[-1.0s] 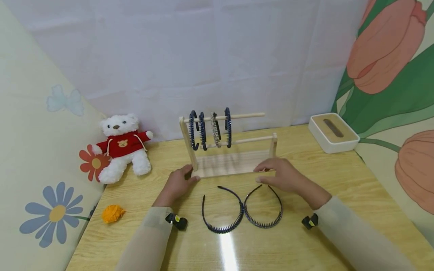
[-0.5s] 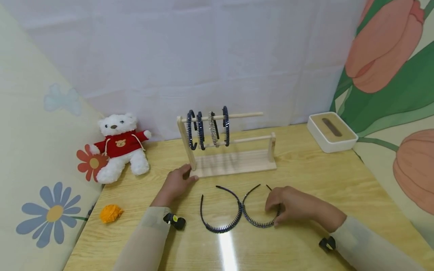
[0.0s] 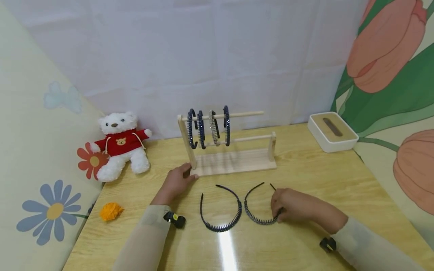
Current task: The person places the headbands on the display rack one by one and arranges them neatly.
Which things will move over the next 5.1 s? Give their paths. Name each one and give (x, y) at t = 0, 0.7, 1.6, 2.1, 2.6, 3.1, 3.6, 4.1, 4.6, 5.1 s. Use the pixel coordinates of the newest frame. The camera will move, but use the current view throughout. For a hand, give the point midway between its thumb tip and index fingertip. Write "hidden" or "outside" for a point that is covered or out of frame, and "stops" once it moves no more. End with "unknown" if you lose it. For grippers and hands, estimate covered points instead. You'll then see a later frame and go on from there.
sparkly blue toothed headband: (262, 205) (289, 177) (288, 117) (278, 113) (272, 118) (263, 121) (245, 126) (241, 125) stops
right hand: (260, 218) (278, 167) (285, 112) (274, 110) (266, 116) (255, 120) (234, 124) (229, 125) stops

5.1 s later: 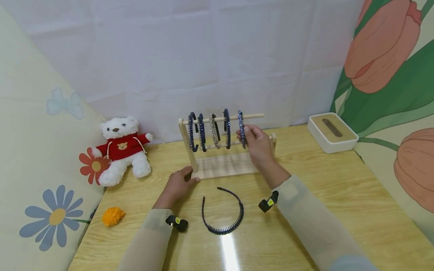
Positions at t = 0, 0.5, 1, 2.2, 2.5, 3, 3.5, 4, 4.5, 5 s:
black toothed headband: (223, 213) (223, 213) (223, 213) (240, 215) (254, 189) (276, 165) (293, 126) (289, 115) (268, 123) (260, 128)
right hand: (227, 128) (235, 141) (226, 207) (243, 210) (251, 188) (275, 163) (294, 126) (286, 112) (260, 117) (248, 123)

